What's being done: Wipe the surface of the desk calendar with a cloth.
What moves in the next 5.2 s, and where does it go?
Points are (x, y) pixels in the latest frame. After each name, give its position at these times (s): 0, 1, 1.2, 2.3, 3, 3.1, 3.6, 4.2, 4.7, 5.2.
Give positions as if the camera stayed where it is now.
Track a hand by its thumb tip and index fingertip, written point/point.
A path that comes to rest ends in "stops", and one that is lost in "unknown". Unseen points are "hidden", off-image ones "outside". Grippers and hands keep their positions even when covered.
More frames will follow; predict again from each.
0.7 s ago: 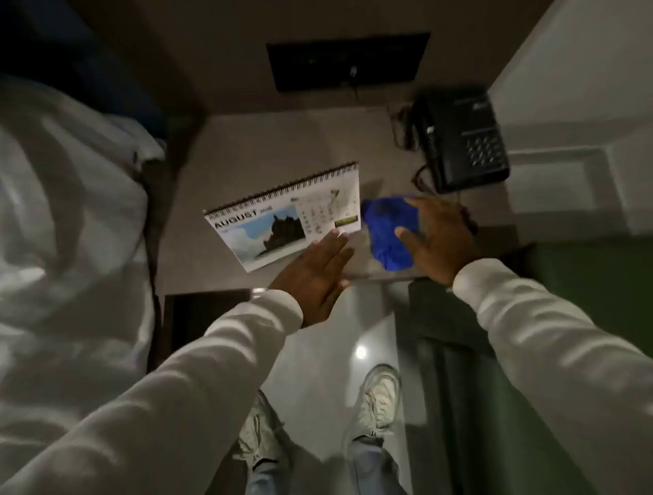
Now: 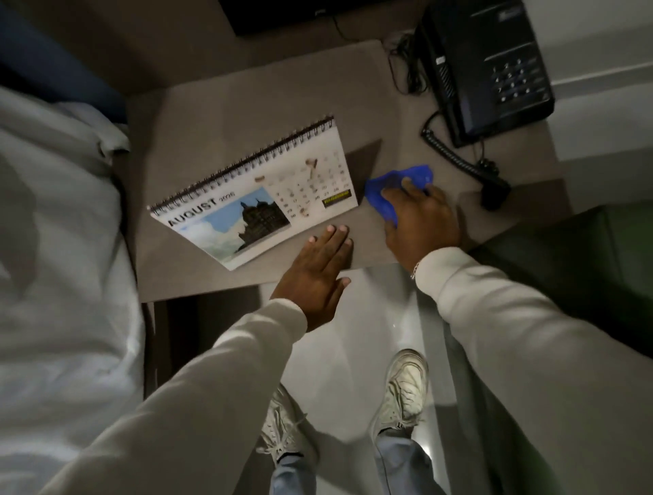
blue cloth: (401, 194) (312, 223) (313, 201) (312, 185) (308, 188) (307, 191) (293, 201) (271, 222) (277, 221) (299, 205)
spiral-bound desk calendar: (261, 198) (268, 198) (264, 195) (264, 194) (263, 196) (263, 197) (269, 197) (274, 204) (269, 207) (269, 208)
left hand: (347, 277)/(346, 237) (252, 218)/(283, 140) (250, 221)/(286, 144) (249, 224)/(290, 144) (250, 227)/(295, 158) (250, 224)/(294, 149) stops
right hand: (391, 221)/(393, 189) (314, 222)/(343, 196) (319, 204)/(351, 186) (302, 187)/(331, 164) (292, 193)/(319, 172) (294, 195)/(324, 175) (270, 207)/(297, 187) (241, 231)/(270, 210) (248, 231)/(279, 210) (279, 211)/(304, 193)

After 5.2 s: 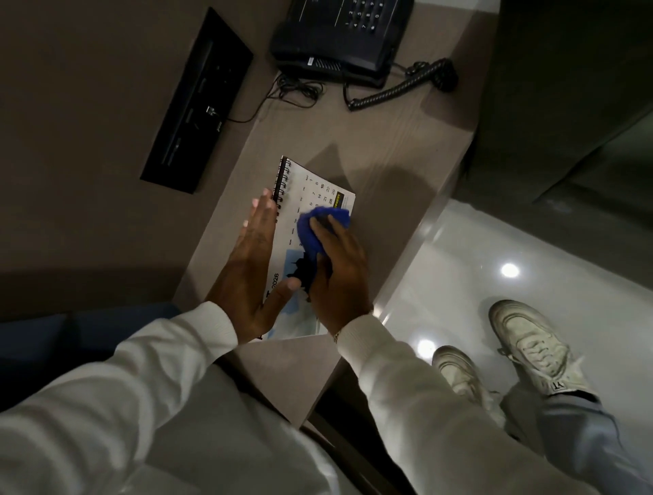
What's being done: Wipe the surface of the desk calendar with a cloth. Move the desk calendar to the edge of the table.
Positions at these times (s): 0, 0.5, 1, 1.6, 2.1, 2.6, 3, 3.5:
blue cloth: (321, 235) (333, 231) (353, 229) (332, 229) (351, 251) (355, 161) (379, 180) (379, 180)
spiral-bound desk calendar: (300, 250) (306, 250) (304, 249) (301, 247) (295, 243) (286, 255) (279, 256) (259, 266)
left hand: (303, 270)/(274, 196) (303, 271)/(273, 196) (305, 271)/(273, 197) (304, 267)/(277, 200) (302, 269)/(275, 202) (302, 275)/(268, 216) (214, 293)/(174, 288) (198, 353)/(215, 312)
right hand: (314, 254)/(317, 225) (324, 254)/(329, 225) (331, 260)/(344, 217) (320, 259)/(326, 218) (337, 280)/(341, 254) (379, 190)/(352, 165) (325, 158)/(310, 132) (271, 158)/(275, 167)

